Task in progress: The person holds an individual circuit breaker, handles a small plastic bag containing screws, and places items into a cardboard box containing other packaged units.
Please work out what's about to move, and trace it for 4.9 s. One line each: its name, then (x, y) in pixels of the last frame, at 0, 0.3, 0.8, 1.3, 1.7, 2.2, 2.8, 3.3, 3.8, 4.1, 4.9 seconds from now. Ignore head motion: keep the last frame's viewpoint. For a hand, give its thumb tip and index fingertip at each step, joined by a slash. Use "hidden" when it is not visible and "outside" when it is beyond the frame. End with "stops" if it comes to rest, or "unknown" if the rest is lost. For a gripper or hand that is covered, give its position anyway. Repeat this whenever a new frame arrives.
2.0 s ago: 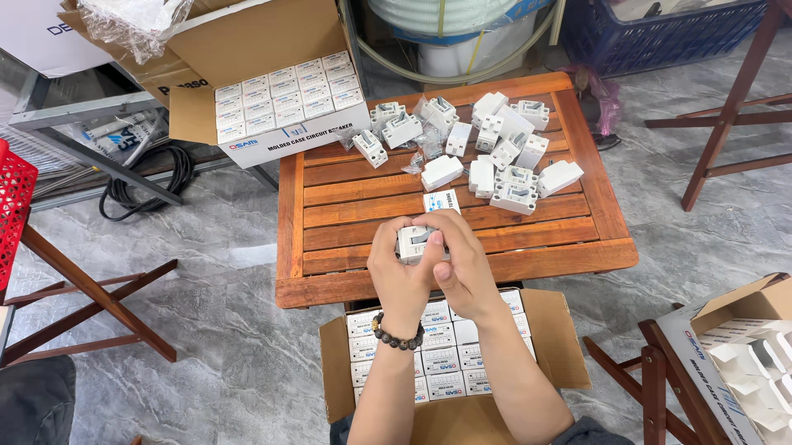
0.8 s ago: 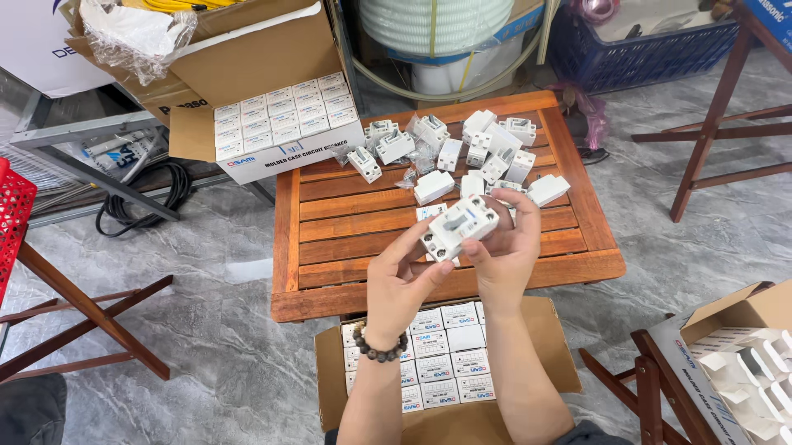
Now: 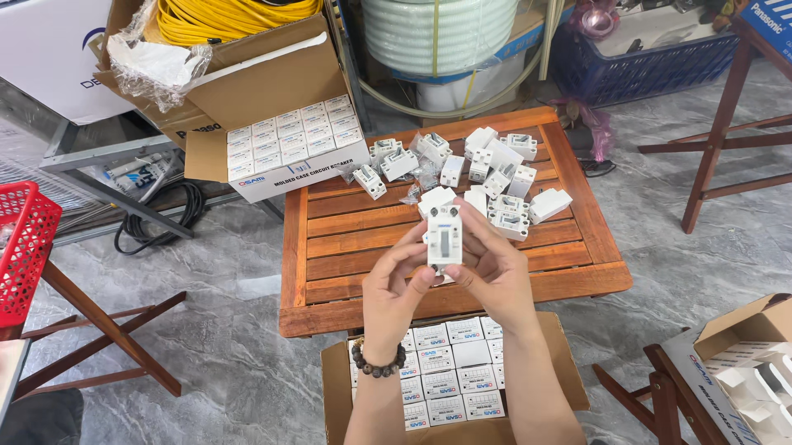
white circuit breaker: (444, 236) (440, 250) (432, 266) (433, 273) (435, 277) (445, 269) (443, 273) (436, 268) (454, 274) (456, 276) (447, 268)
left hand: (435, 270)/(428, 248) (428, 270)/(418, 266) (415, 258)/(411, 246) (432, 272)/(425, 241) (410, 257)/(428, 244) (432, 279)/(422, 248) (443, 294)/(424, 257) (436, 287)/(418, 254) (449, 293)/(442, 254) (455, 293)/(447, 256) (444, 287)/(430, 246)
right hand: (442, 269)/(459, 211) (442, 283)/(451, 224) (435, 304)/(436, 250) (442, 304)/(435, 261) (448, 308)/(436, 264) (475, 285)/(460, 257) (481, 265)/(472, 253) (458, 287)/(457, 244) (447, 300)/(453, 252) (449, 296)/(452, 256) (458, 278)/(461, 244)

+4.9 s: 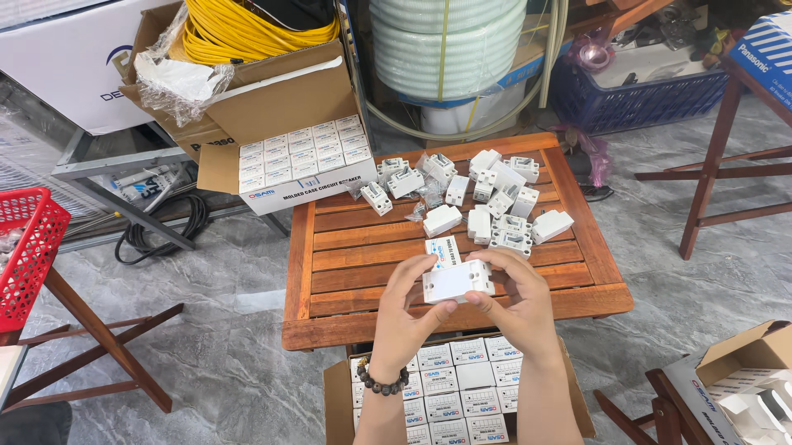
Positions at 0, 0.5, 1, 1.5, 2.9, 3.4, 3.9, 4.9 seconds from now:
white circuit breaker: (457, 282) (451, 281) (445, 281) (439, 283) (439, 289) (445, 272) (416, 257) (444, 258)
small white printed box: (443, 253) (443, 253) (443, 253) (443, 253) (443, 253) (443, 253) (447, 269) (447, 289)
left hand: (454, 300)/(440, 260) (452, 303)/(432, 271) (440, 300)/(415, 263) (435, 300)/(412, 270) (431, 303)/(414, 254) (442, 299)/(422, 262) (415, 281)/(396, 259) (437, 275)/(427, 256)
right hand: (467, 292)/(471, 259) (474, 292)/(474, 256) (465, 296)/(460, 261) (460, 303)/(451, 264) (448, 308)/(445, 272) (456, 293)/(462, 240) (442, 276)/(445, 242) (451, 284)/(455, 281)

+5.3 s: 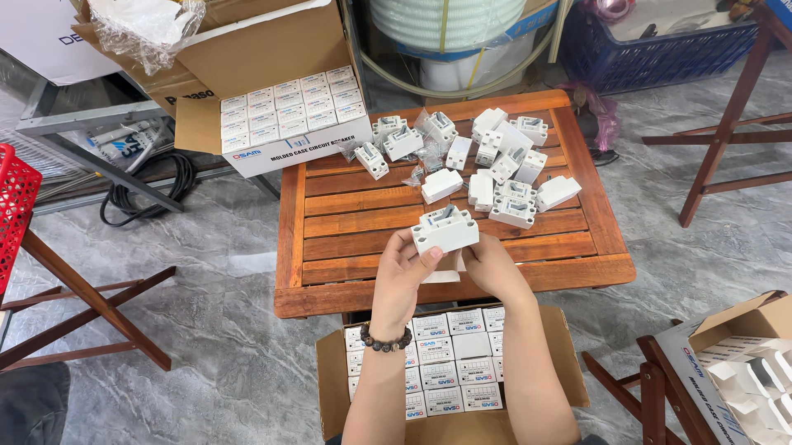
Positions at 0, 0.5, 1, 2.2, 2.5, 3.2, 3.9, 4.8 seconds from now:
white circuit breaker: (444, 231) (439, 229) (446, 231) (422, 244) (425, 251) stops
left hand: (439, 248)/(427, 230) (434, 249)/(419, 227) (447, 251)/(426, 229) (419, 255)/(414, 227) (422, 264)/(421, 234) (423, 264)/(423, 241) (399, 241)/(408, 232) (404, 257)/(410, 248)
right hand: (468, 245)/(455, 246) (438, 258)/(442, 247) (434, 282)/(443, 267) (444, 281)/(459, 266) (446, 281)/(460, 263) (445, 265)/(443, 251) (451, 251)/(453, 232) (469, 219)/(470, 212)

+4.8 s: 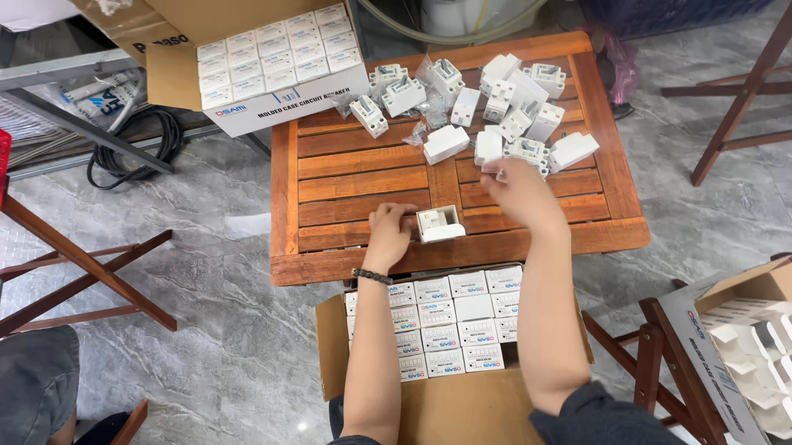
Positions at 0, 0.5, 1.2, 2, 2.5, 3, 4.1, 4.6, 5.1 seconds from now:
small clear bag of screws: (416, 133) (416, 138) (469, 165) (462, 225) (464, 216) (462, 211) (459, 211) (461, 209) (455, 224)
left hand: (409, 220)/(416, 210) (416, 221)/(420, 210) (404, 214)/(407, 202) (452, 230)/(454, 227) (449, 217)/(454, 213) (436, 212)/(443, 192) (437, 219)/(438, 222) (442, 220)/(441, 202) (442, 229)/(447, 222)
right hand: (480, 179)/(482, 171) (415, 154)/(416, 132) (473, 146)/(466, 136) (508, 226)/(486, 182) (465, 211)/(467, 218) (467, 201)/(467, 212) (463, 209)/(457, 198) (455, 207)/(451, 195) (448, 220)/(441, 213)

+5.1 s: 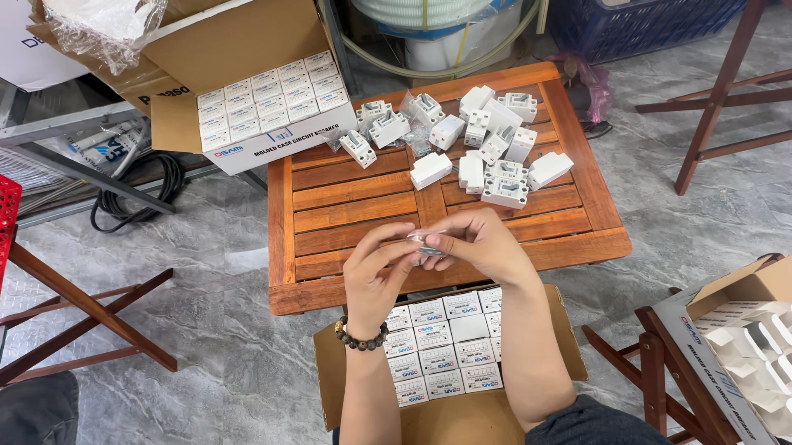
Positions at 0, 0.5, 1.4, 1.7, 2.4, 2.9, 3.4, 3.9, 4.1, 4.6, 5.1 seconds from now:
left hand: (416, 249)/(420, 242) (408, 238)/(410, 237) (418, 228)/(419, 227) (421, 233)/(421, 231) (428, 237)/(428, 231) (431, 220)/(427, 218) (421, 226)/(423, 215) (406, 232)/(413, 227) (425, 249)/(425, 229) (413, 234)/(420, 229) (410, 232)/(415, 229)
right hand: (423, 241)/(417, 235) (418, 260)/(414, 239) (433, 232)/(436, 224) (440, 227)/(434, 234) (447, 266)/(444, 235) (446, 265)/(441, 232) (446, 252)/(439, 220) (451, 236)/(440, 232) (457, 238)/(436, 235) (435, 233)/(431, 221) (433, 230)/(429, 226)

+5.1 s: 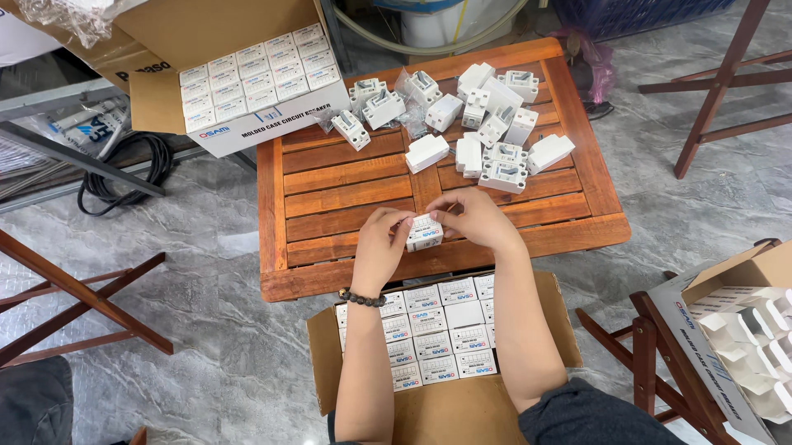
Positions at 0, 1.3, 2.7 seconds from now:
small white printed box: (423, 232) (431, 224) (527, 340)
left hand: (408, 218)/(413, 214) (430, 240)/(418, 210) (526, 359)/(531, 318)
right hand: (432, 217)/(428, 212) (429, 220)/(429, 204) (540, 370)/(518, 305)

